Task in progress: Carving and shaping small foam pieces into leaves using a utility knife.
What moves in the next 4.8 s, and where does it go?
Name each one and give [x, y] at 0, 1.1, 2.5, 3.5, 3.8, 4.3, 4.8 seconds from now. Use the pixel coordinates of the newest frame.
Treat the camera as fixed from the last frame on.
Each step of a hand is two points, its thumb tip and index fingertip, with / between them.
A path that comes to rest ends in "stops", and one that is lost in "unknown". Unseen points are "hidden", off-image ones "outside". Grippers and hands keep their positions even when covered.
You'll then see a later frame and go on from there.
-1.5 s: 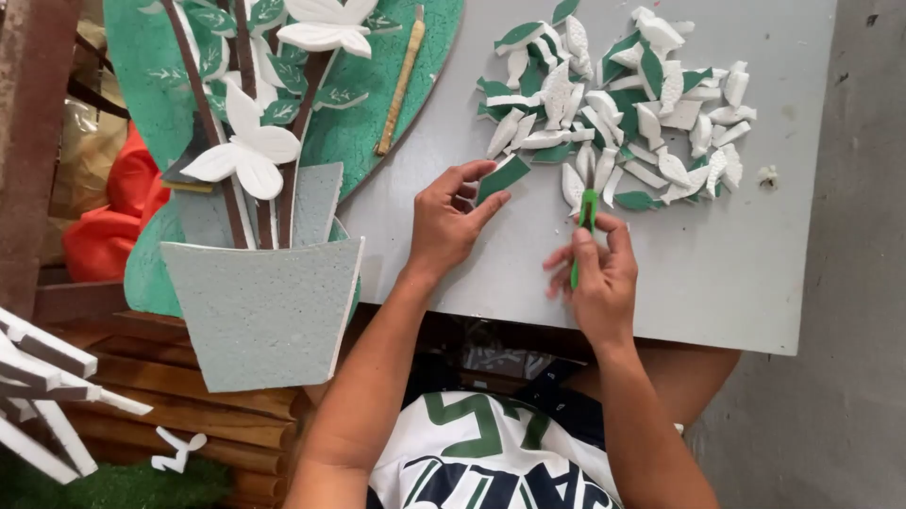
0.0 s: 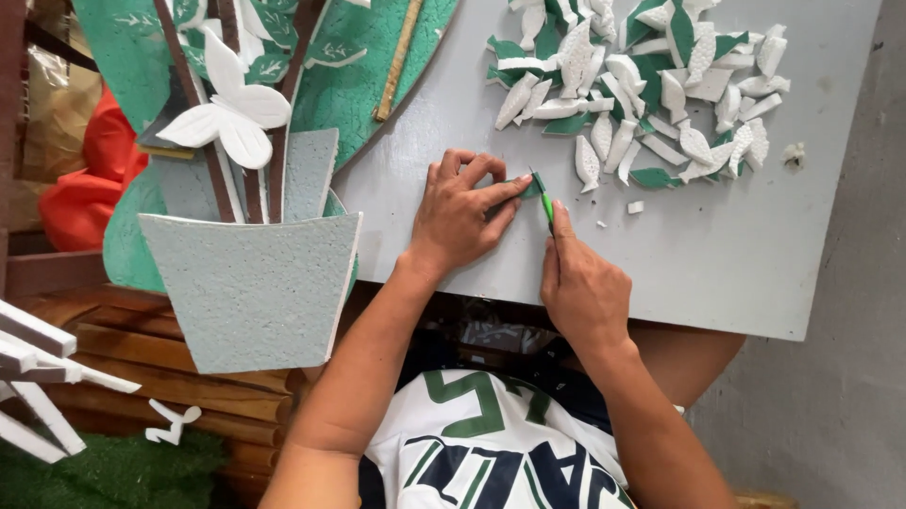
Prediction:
green utility knife: [546, 204] [601, 221] [548, 225] [541, 216] [540, 217] [562, 254] [522, 228]
left hand: [517, 202]/[525, 187] [511, 209]/[511, 188] [510, 198]/[507, 184] [511, 196]/[507, 186] [510, 197]/[507, 185] [511, 199]/[502, 185] [507, 198]/[497, 193]
right hand: [557, 242]/[555, 199] [595, 242]/[591, 226] [551, 248]/[543, 212] [548, 238]/[533, 207] [547, 237]/[532, 207] [555, 268]/[559, 222] [531, 264]/[526, 218]

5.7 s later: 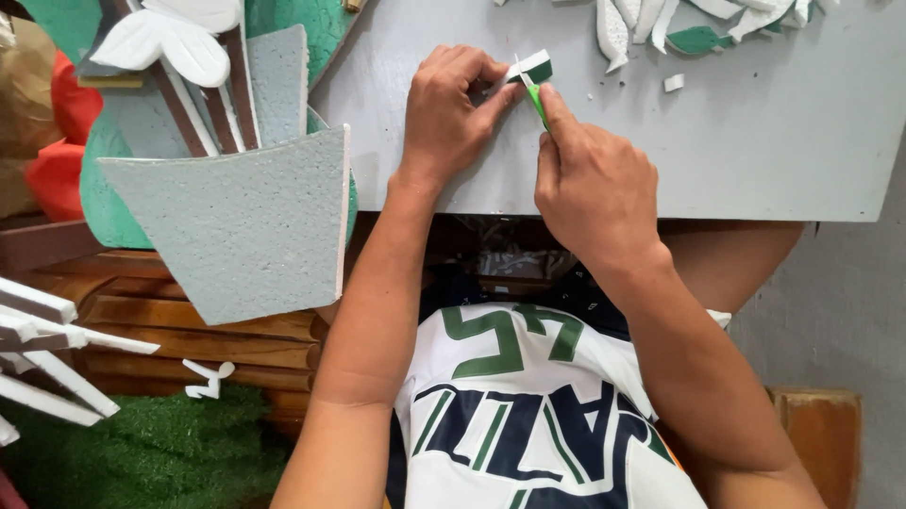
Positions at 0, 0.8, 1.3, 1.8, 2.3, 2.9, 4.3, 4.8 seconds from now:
green utility knife: [537, 99] [549, 101] [549, 99] [549, 97] [594, 102] [567, 94] [565, 132] [626, 72]
left hand: [520, 86]/[501, 86] [519, 85]/[499, 87] [519, 85]/[498, 88] [517, 84]/[497, 88] [517, 87]/[498, 87] [518, 88]/[497, 87] [524, 94]/[510, 85] [528, 85]/[521, 69]
right hand: [553, 140]/[543, 91] [563, 138]/[554, 88] [564, 136]/[553, 86] [566, 134]/[555, 83] [606, 132]/[588, 98] [581, 118]/[558, 94] [569, 143]/[549, 117] [604, 95]/[597, 70]

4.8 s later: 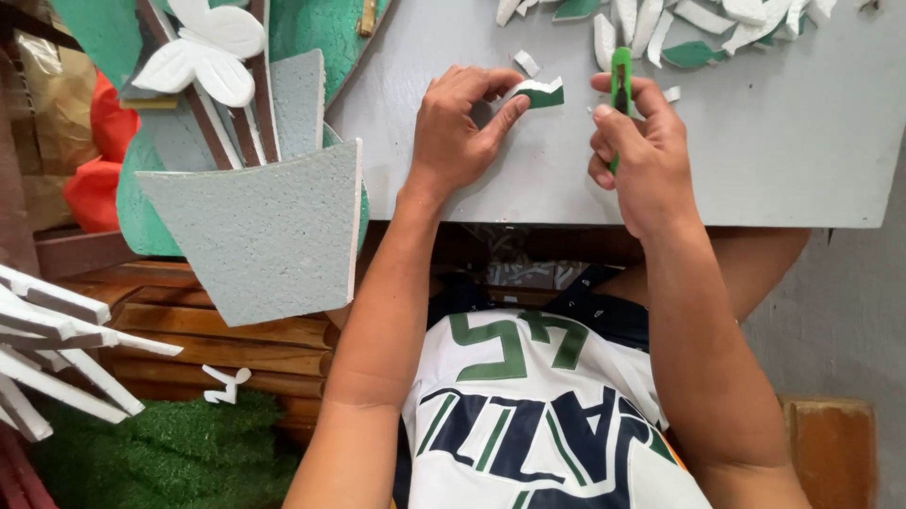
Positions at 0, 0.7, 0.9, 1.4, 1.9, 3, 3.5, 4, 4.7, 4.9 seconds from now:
green utility knife: [620, 88] [583, 130] [579, 117] [571, 113] [578, 110] [551, 133] [549, 123] [549, 121] stops
left hand: [528, 101]/[522, 86] [509, 91]/[518, 65] [506, 89]/[518, 61] [535, 108]/[513, 70] [530, 92]/[531, 78] [530, 101]/[530, 88] stops
right hand: [600, 109]/[593, 86] [589, 161]/[588, 109] [584, 140]/[580, 106] [579, 142]/[565, 98] [585, 142]/[571, 97] [561, 171]/[560, 115] [560, 162]/[558, 110] [559, 159]/[558, 106] [562, 155]/[561, 107] [563, 149]/[561, 102]

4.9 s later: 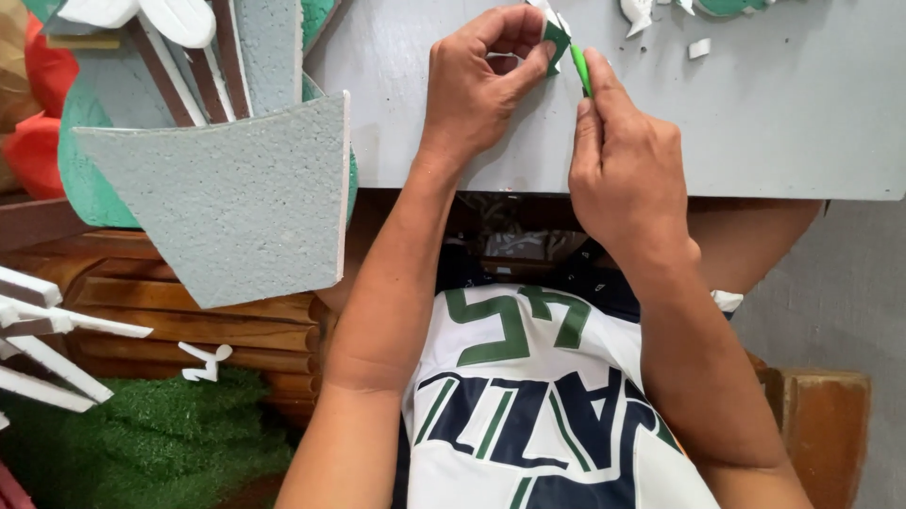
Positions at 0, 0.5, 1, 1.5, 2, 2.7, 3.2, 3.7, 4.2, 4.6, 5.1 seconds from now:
green utility knife: [580, 69] [577, 70] [579, 74] [578, 73] [578, 81] [575, 86] [573, 89] [581, 101] [639, 60] [621, 22] [681, 103]
curved white foam sliver: hidden hidden hidden hidden hidden hidden hidden [576, 35] [577, 31] [599, 27] hidden
left hand: [552, 48]/[552, 29] [550, 48]/[549, 37] [552, 46]/[550, 36] [556, 58]/[548, 28] [554, 55]/[548, 34] [555, 55]/[547, 36] [556, 57]/[548, 38] [558, 58]/[552, 37] [552, 56]/[543, 40] [549, 48]/[541, 21] [537, 38]/outside
right hand: [589, 107]/[588, 50] [588, 108]/[584, 51] [589, 108]/[583, 59] [589, 107]/[577, 60] [587, 115]/[577, 67] [585, 113]/[570, 72] [587, 120]/[561, 79] [600, 131]/[559, 119] [594, 80]/[600, 51] [585, 53]/[573, 49] [678, 132]/[648, 124]

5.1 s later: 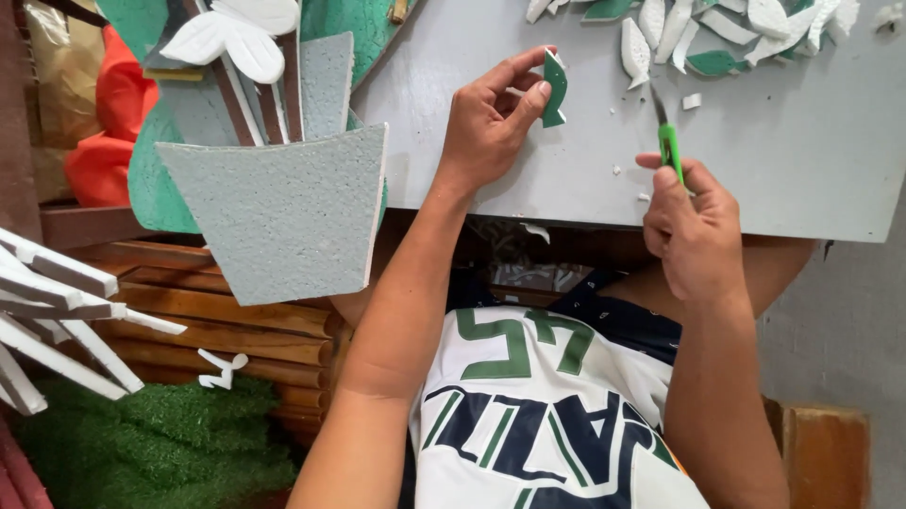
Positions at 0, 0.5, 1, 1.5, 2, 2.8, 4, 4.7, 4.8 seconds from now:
green utility knife: [668, 146] [611, 64] [628, 60] [615, 76] [608, 101] [567, 130] [578, 109] stops
green and white foam leaf piece: [553, 89] [559, 90] [573, 79] [570, 83] [544, 84] [546, 92] [560, 93] stops
left hand: [545, 88]/[550, 52] [555, 116]/[562, 64] [549, 115]/[547, 54] [541, 90]/[530, 62] [536, 85]/[530, 63] [544, 91]/[538, 72] [564, 113]/[546, 85] [561, 106]/[538, 86] [562, 104]/[537, 89]
right hand: [665, 169]/[640, 163] [576, 83]/[582, 87] [590, 78]/[588, 77] [579, 99]/[592, 105] [605, 138]/[605, 115] [563, 163]/[573, 119] [584, 149]/[592, 101] [593, 152]/[591, 110] [595, 147]/[592, 114]

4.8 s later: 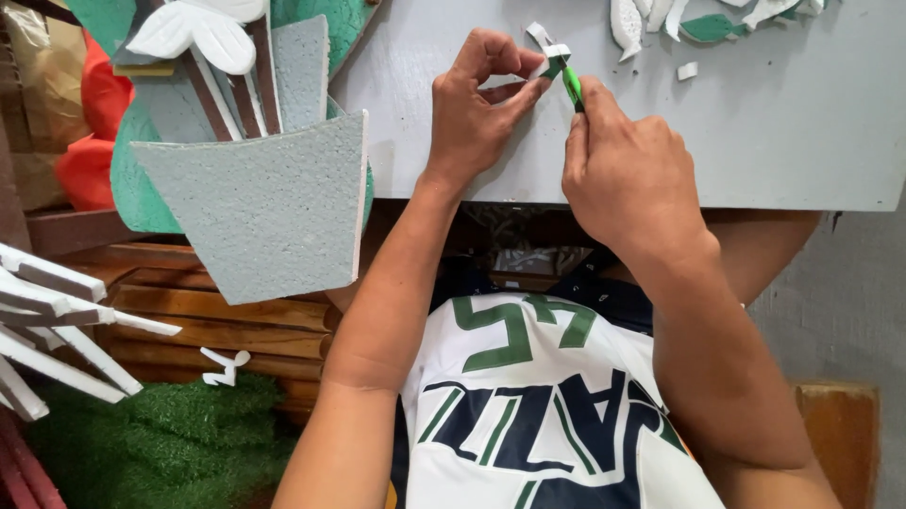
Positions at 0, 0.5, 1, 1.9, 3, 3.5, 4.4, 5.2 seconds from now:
green utility knife: [572, 86] [571, 90] [585, 94] [560, 120] [562, 121] [566, 121] [572, 123] [572, 132]
green and white foam leaf piece: [552, 64] [551, 64] [541, 56] [526, 51] [529, 61] stops
left hand: [549, 81]/[522, 65] [549, 80]/[519, 66] [540, 71]/[520, 59] [530, 63]/[488, 36] [532, 70]/[495, 50] [534, 75]/[496, 56] [537, 77]/[502, 58] [538, 76]/[503, 49]
right hand: [586, 125]/[582, 89] [586, 128]/[577, 106] [595, 132]/[592, 94] [570, 112]/[527, 108] [571, 114]/[532, 111] [575, 111]/[534, 113] [579, 112]/[541, 119] [579, 121]/[541, 119]

